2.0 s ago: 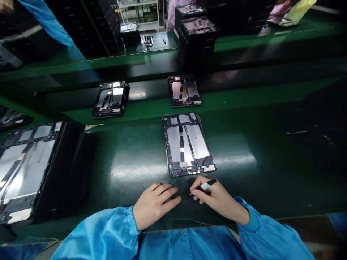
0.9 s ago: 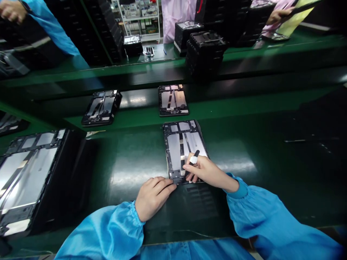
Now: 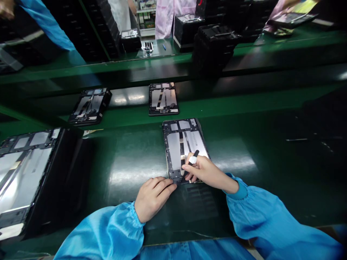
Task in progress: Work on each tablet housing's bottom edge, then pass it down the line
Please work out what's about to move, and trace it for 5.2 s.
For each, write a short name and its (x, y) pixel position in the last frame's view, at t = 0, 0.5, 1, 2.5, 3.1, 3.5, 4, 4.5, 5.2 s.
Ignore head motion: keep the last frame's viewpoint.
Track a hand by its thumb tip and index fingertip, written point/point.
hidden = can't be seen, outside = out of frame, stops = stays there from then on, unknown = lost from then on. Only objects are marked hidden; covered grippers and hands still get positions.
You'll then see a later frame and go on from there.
black tweezers with white band: (192, 161) (203, 162) (203, 166) (214, 161) (208, 151) (212, 152) (215, 169) (187, 179) (183, 182)
open black and silver tablet housing: (184, 149) (185, 150) (185, 149) (183, 90) (177, 91) stops
open black and silver tablet housing: (163, 99) (163, 99) (163, 99) (163, 99) (134, 100) (167, 152) (187, 153) (185, 151) (184, 150)
left hand: (170, 191)/(176, 185) (169, 191)/(178, 184) (170, 190)/(179, 184) (175, 111)/(173, 105) (122, 105)/(119, 106) (144, 148)/(141, 144) (163, 185)/(165, 167) (171, 178)/(171, 177) (164, 189)/(171, 180)
right hand: (180, 166)/(186, 168) (190, 163)/(195, 168) (192, 166)/(196, 171) (205, 158)/(199, 156) (200, 148)/(194, 144) (204, 146)/(198, 139) (206, 178)/(204, 156) (181, 179)/(173, 171) (178, 178)/(168, 173)

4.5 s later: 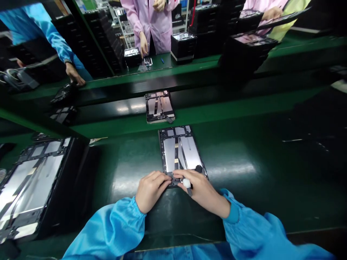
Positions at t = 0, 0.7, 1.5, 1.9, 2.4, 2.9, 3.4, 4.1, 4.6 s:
black tweezers with white band: (186, 182) (182, 185) (198, 188) (202, 186) (194, 192) (212, 181) (198, 186) (194, 166) (184, 164)
left hand: (170, 181)/(171, 181) (164, 192)/(171, 184) (166, 192)/(173, 183) (165, 191)/(173, 184) (164, 191)/(171, 185) (174, 219)/(182, 213) (182, 214)/(188, 206) (170, 196)/(175, 191) (167, 191)/(170, 187)
right hand: (181, 182)/(172, 174) (177, 181)/(168, 177) (187, 185)/(179, 180) (193, 183)/(188, 184) (184, 191)/(177, 189) (198, 181)/(196, 185) (189, 190)/(192, 194) (182, 170)/(188, 174) (173, 169)/(179, 171)

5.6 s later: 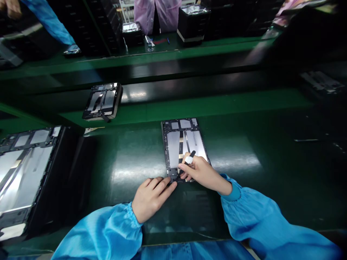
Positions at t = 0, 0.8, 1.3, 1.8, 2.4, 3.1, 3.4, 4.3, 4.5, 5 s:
black tweezers with white band: (188, 161) (200, 165) (201, 165) (200, 165) (202, 164) (214, 163) (206, 168) (199, 185) (215, 168) (226, 166)
open black and silver tablet housing: (184, 149) (184, 149) (184, 149) (185, 148) (186, 148) (179, 97) (167, 93) stops
open black and silver tablet housing: (21, 179) (21, 179) (21, 179) (21, 179) (21, 179) (21, 179) (21, 179) (71, 172) (161, 156) (189, 147)
left hand: (167, 190)/(175, 183) (167, 186)/(175, 181) (166, 187)/(177, 180) (166, 186)/(177, 179) (168, 187)/(178, 180) (176, 114)/(178, 112) (181, 148)/(179, 136) (10, 180)/(15, 158) (141, 153)/(137, 142) (166, 167)/(167, 154)
right hand: (177, 165)/(182, 167) (190, 166)/(193, 170) (190, 166)/(193, 171) (190, 166)/(194, 171) (191, 164)/(195, 170) (204, 158)/(199, 154) (197, 164)/(190, 156) (188, 184)/(182, 173) (200, 173)/(201, 156) (212, 174)/(215, 153)

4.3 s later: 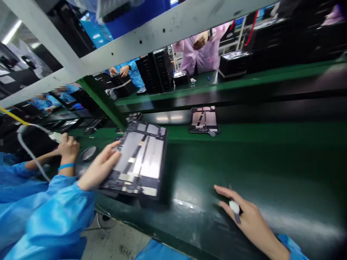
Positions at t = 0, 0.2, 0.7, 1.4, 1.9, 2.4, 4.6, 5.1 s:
black tweezers with white band: (234, 207) (257, 195) (273, 197) (224, 194) (232, 188) (263, 178) (255, 179) (296, 178)
open black and silver tablet housing: (138, 159) (195, 168) (225, 167) (225, 165) (224, 165) (225, 167) (219, 171) hidden
left hand: (123, 152)/(121, 144) (180, 159)/(177, 152) (199, 179)/(202, 168) (181, 163)/(185, 167) (200, 184)/(202, 185) (205, 194)/(202, 172) (206, 177)/(202, 168) unknown
right hand: (222, 202)/(215, 189) (236, 194)/(239, 177) (253, 202)/(257, 179) (217, 190)/(209, 183) (225, 188)/(220, 176) (248, 172)/(255, 165) (244, 171)/(247, 167) (293, 164)/(295, 159)

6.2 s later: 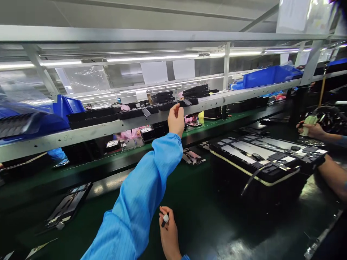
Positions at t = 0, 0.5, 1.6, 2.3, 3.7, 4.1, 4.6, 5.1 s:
black tweezers with white band: (165, 219) hidden (157, 245) (174, 250) outside outside outside outside
open black and silver tablet housing: outside outside outside (146, 241) (141, 234) stops
left hand: (182, 110)/(181, 106) (173, 227)/(175, 219) outside outside outside outside outside outside

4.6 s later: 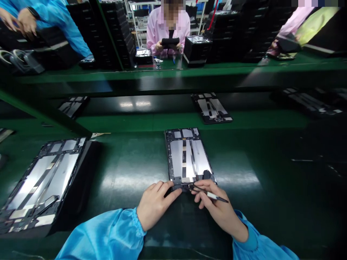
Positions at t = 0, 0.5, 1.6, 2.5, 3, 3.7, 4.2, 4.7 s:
black tweezers with white band: (210, 195) (214, 192) (205, 200) (194, 169) (194, 168) (194, 170) (207, 174) (205, 175)
left hand: (171, 195)/(180, 189) (170, 194)/(180, 189) (179, 222)/(190, 220) (173, 196)/(177, 193) (173, 195)/(177, 192) (171, 196)/(178, 191) stops
right hand: (199, 191)/(192, 185) (205, 189)/(200, 191) (193, 203)/(196, 206) (181, 175)/(186, 176) (181, 175)/(186, 177) (182, 174)/(186, 177) (196, 174)/(199, 179) (195, 176)/(198, 182)

